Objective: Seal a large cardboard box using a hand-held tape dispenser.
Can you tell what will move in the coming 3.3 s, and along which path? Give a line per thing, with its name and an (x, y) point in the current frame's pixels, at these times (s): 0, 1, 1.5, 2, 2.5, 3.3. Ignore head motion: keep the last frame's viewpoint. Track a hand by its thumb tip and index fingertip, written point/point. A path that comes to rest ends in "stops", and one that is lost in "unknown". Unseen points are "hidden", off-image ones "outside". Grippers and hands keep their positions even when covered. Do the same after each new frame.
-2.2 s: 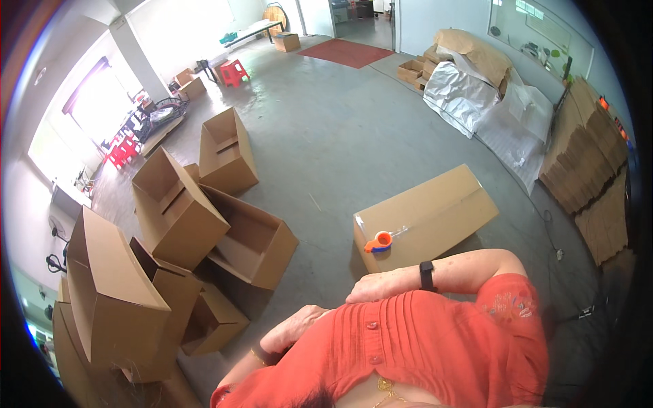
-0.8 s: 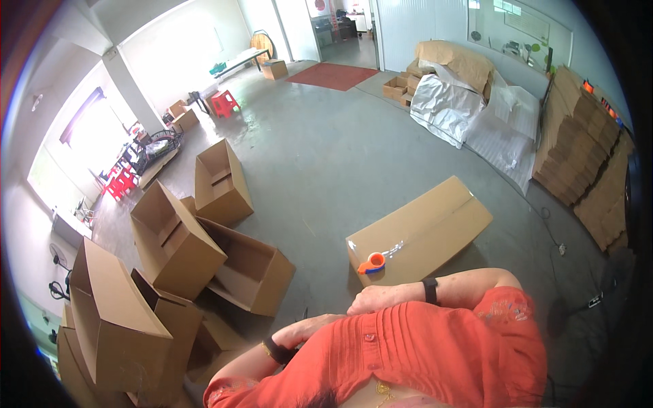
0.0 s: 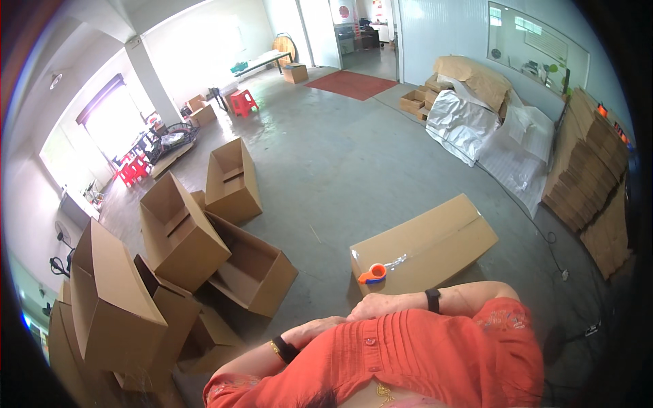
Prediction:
left hand: (355, 330)/(358, 331) (362, 317)/(367, 318) (375, 323)/(380, 324) (353, 264)/(362, 259) (223, 215)/(260, 225) (189, 147)/(205, 152)
right hand: (359, 330)/(356, 325) (376, 327)/(375, 323) (389, 325)/(383, 322) (460, 260)/(461, 230) (464, 351)/(460, 349) (479, 226)/(436, 204)

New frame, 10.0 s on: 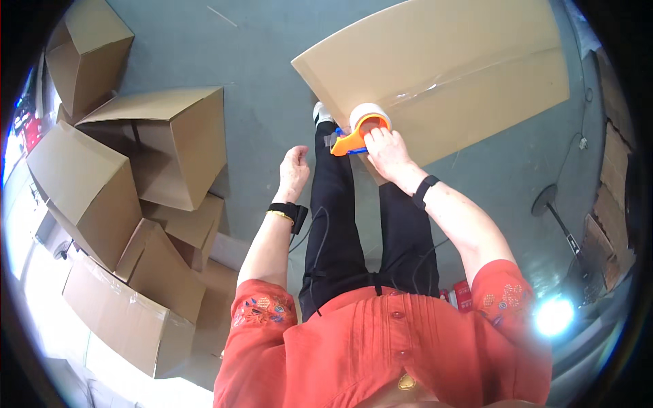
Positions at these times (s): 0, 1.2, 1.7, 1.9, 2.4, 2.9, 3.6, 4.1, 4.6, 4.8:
orange and blue tape dispenser: (359, 133) (361, 161) (366, 158) (371, 149) (383, 111) (408, 95) (457, 148) (469, 144) stops
left hand: (301, 155)/(305, 150) (345, 133)/(350, 138) (352, 130)/(354, 135) (350, 120)/(352, 123) (361, 78)/(361, 82) (370, 37)/(369, 41) outside outside outside outside
right hand: (375, 151)/(371, 140) (378, 178)/(382, 172) (379, 175)/(383, 171) (378, 162)/(380, 161) (385, 124)/(384, 125) (406, 107)/(404, 116) (454, 165)/(453, 170) (466, 164)/(464, 167) stops

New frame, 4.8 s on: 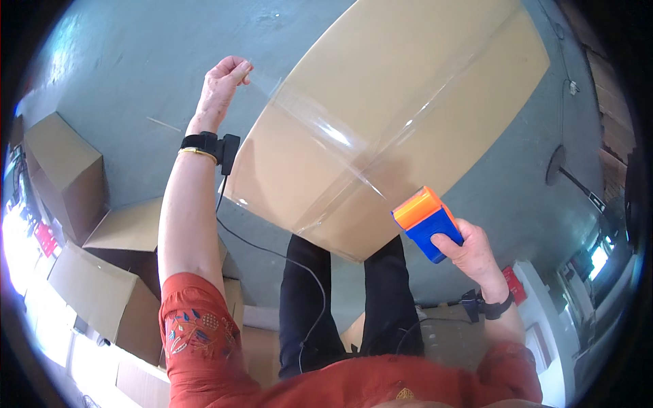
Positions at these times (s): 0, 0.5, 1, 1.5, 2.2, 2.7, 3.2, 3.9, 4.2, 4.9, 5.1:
orange and blue tape dispenser: (428, 224) (428, 223) (426, 224) (424, 219) (420, 213) (416, 212) (431, 229) (441, 232) (440, 230) stops
left hand: (250, 62)/(252, 68) (247, 63)/(250, 69) (258, 67)/(260, 73) (281, 77)/(271, 76) (291, 93)/(267, 82) (289, 95)/(259, 82) (274, 91)/(243, 79) (270, 80)/(238, 66) (273, 80)/(239, 64) (419, 200)/(431, 179) (420, 199)/(431, 179)
right hand: (433, 236)/(436, 229) (435, 236)/(436, 230) (432, 236)/(436, 231) (430, 230)/(434, 227) (427, 223)/(428, 220) (423, 222)/(424, 219) (439, 236)/(439, 236) (447, 239)/(445, 239) (447, 235)/(444, 235) (441, 232)/(439, 230) (445, 234)/(439, 227)

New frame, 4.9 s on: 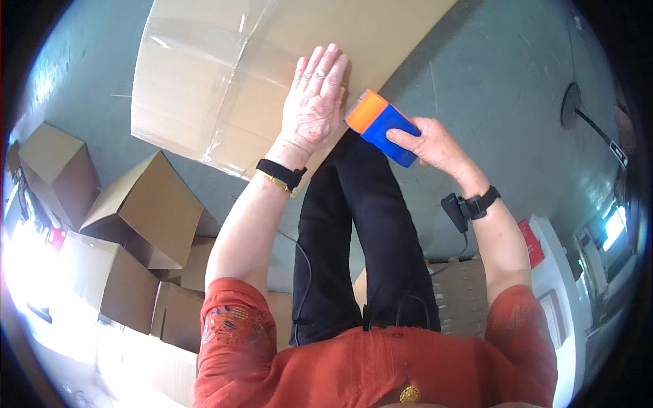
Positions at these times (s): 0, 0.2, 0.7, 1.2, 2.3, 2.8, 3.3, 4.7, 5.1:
orange and blue tape dispenser: (383, 128) (384, 126) (389, 138) (400, 145) (379, 127) (386, 133) (383, 136) (411, 185) (457, 228)
left hand: (339, 88)/(345, 54) (341, 86)/(348, 56) (338, 89)/(335, 54) (350, 103)/(329, 54) (363, 110)/(336, 49) (370, 110)/(342, 49) (369, 103)/(345, 47) (286, 66)/(245, 46) (305, 185)/(285, 162)
right hand: (388, 133)/(395, 138) (391, 133)/(392, 132) (399, 148)/(395, 140) (410, 154)/(403, 145) (370, 119)/(390, 129) (373, 120)/(392, 137) (369, 115)/(381, 129) (410, 182)/(426, 195) (459, 225)/(468, 237)

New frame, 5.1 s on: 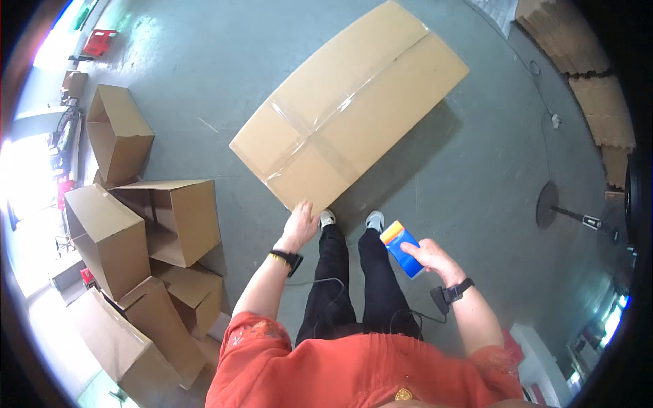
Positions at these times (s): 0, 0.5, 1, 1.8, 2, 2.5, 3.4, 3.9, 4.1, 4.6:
orange and blue tape dispenser: (403, 249) (470, 246) (478, 227) (495, 146) (489, 130) (469, 116) (466, 115) (458, 103) (454, 94) (445, 47)
left hand: (316, 217)/(309, 202) (280, 302)/(281, 303) (302, 246)/(301, 239) (304, 145)/(295, 138) (302, 139)/(290, 129) (297, 133)/(283, 119) (282, 131)/(268, 117) (298, 154)/(288, 150) (323, 210)/(324, 215) (283, 108)/(294, 113)
right hand: (403, 244)/(413, 260) (472, 240)/(467, 254) (482, 221)/(477, 234) (499, 140)/(496, 160) (493, 126)/(494, 145) (473, 112)/(473, 126) (470, 112)/(474, 127) (463, 101)/(469, 117) (460, 91)/(469, 109) (465, 37)/(462, 63)

